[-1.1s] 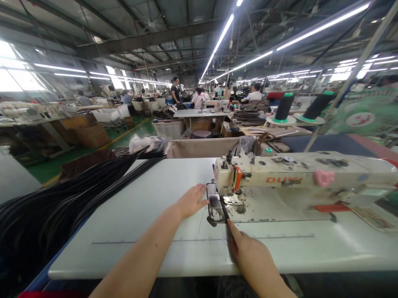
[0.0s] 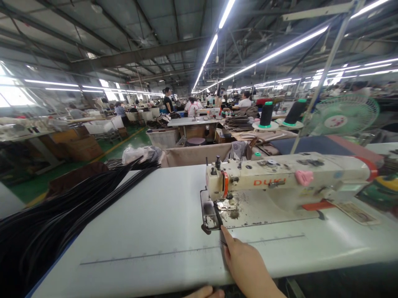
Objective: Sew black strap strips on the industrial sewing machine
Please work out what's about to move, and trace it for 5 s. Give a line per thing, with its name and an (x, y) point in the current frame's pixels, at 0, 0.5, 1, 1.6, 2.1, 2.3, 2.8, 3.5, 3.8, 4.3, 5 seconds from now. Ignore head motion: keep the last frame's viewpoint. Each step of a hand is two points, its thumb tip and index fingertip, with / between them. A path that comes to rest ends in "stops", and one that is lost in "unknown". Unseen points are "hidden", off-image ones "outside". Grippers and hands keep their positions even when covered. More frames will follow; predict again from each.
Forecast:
black strap strip: (220, 223) (220, 224) (220, 221) (221, 225) (223, 231) (223, 229) (221, 224) (217, 214) (215, 208) (210, 193) (207, 186)
small thread snips: hidden (224, 248) (225, 247) (225, 248) (243, 234) stops
left hand: outside (210, 230)/(216, 218) (218, 230)/(221, 218) (219, 231)/(220, 218) (224, 235)/(219, 216) (226, 238)/(219, 215) (229, 251)/(221, 219) (222, 238)/(221, 220) (219, 231)/(219, 215) (215, 223)/(218, 210) (212, 199)/(217, 196)
right hand: (231, 245)/(222, 227) (233, 247)/(224, 228) (231, 248)/(223, 229) (227, 248)/(223, 231) (243, 230)/(239, 221) (243, 232)/(238, 223) stops

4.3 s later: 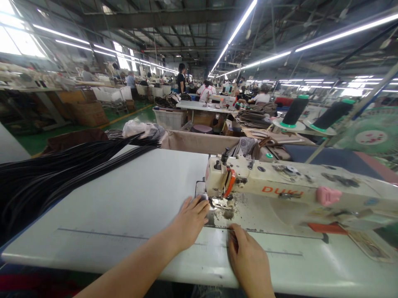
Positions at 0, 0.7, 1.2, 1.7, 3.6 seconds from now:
black strap strip: (207, 186) (206, 178) (194, 170) (188, 175) (169, 191)
small thread snips: (234, 238) (234, 238) (234, 239) (234, 239) outside
left hand: (207, 218)/(212, 205) (208, 192)/(214, 191) (205, 199)/(206, 198) (201, 201)/(205, 201) (207, 237)/(211, 228)
right hand: (235, 237)/(231, 226) (236, 237)/(231, 228) (237, 238)/(232, 229) (236, 239)/(231, 230) outside

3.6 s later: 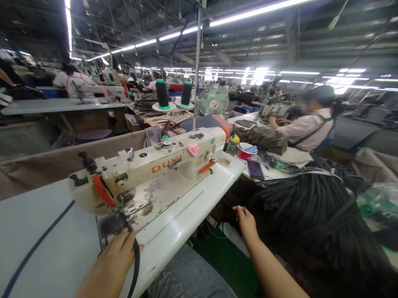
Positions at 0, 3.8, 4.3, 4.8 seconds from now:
black strap strip: (25, 261) (115, 213) (115, 211) (110, 203)
left hand: (133, 246)/(137, 233) (132, 235)/(134, 221) (133, 235)/(136, 223) (133, 236)/(136, 224)

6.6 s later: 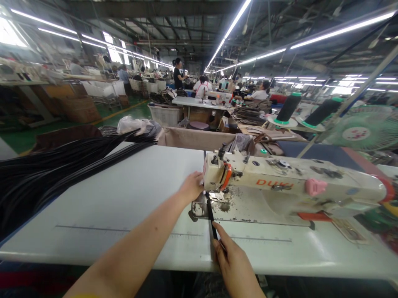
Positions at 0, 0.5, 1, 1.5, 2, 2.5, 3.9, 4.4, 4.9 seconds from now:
black strap strip: (205, 161) (205, 160) (204, 160) (195, 160) (173, 169) (160, 174) (74, 175) hidden hidden
black strap strip: (214, 230) (211, 227) (210, 224) (210, 216) (208, 204) (208, 204) (207, 203) (206, 201) (206, 197)
small thread snips: (223, 246) (217, 238) (216, 235) (221, 231) (198, 216) (182, 209) hidden hidden hidden
left hand: (204, 186)/(207, 177) (204, 183)/(208, 176) (203, 182)/(208, 179) (198, 171)/(199, 176) (181, 184)/(177, 186) (168, 203)/(164, 203) (23, 204)/(30, 201) outside outside
right hand: (217, 239)/(212, 223) (214, 234)/(211, 220) (213, 232)/(211, 218) (216, 224)/(213, 215) (199, 208)/(193, 216) (182, 200)/(177, 213) (213, 227)/(211, 211) stops

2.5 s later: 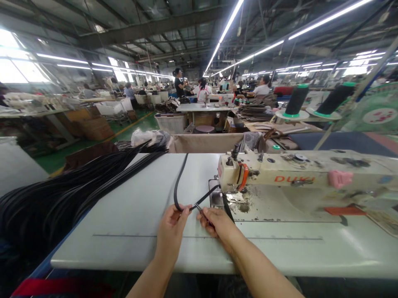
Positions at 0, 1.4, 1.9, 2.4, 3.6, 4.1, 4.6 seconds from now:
black strap strip: (177, 180) (101, 189) hidden hidden hidden hidden hidden
black strap strip: (228, 209) (225, 205) (224, 203) (223, 200) (231, 220) (228, 213) (224, 197)
small thread snips: (202, 213) hidden hidden hidden (246, 233) stops
left hand: (189, 208)/(185, 208) (64, 218)/(68, 215) (27, 266)/(20, 274) (31, 260)/(27, 267) (231, 229)/(230, 211) (235, 233)/(230, 209) (229, 226)/(231, 213)
right hand: (202, 204)/(198, 218) (234, 229)/(230, 214) (233, 226)/(228, 211) (234, 226)/(229, 212) (243, 226)/(241, 219) (247, 231)/(240, 217) (248, 232)/(241, 218)

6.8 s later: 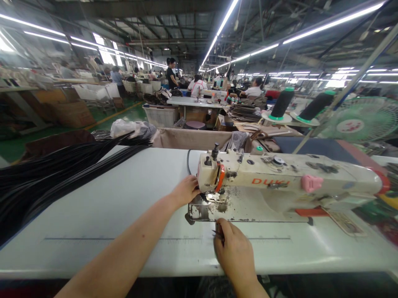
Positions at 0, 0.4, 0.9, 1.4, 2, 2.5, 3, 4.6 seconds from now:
black strap strip: (188, 161) (185, 165) (180, 171) (185, 183) (175, 199) (170, 204) (164, 191) (205, 241)
small thread snips: (220, 233) (219, 235) (219, 234) (218, 235) (243, 251) outside outside outside
left hand: (201, 190)/(204, 186) (197, 194)/(198, 195) (196, 203)/(198, 202) (205, 215)/(205, 209) (205, 236)/(208, 222) (202, 229)/(205, 219) (196, 225)/(203, 216) (209, 233)/(210, 220)
right hand: (224, 235)/(218, 223) (224, 235)/(217, 223) (224, 235)/(218, 223) (224, 236)/(217, 224) (245, 245)/(236, 244) outside outside outside

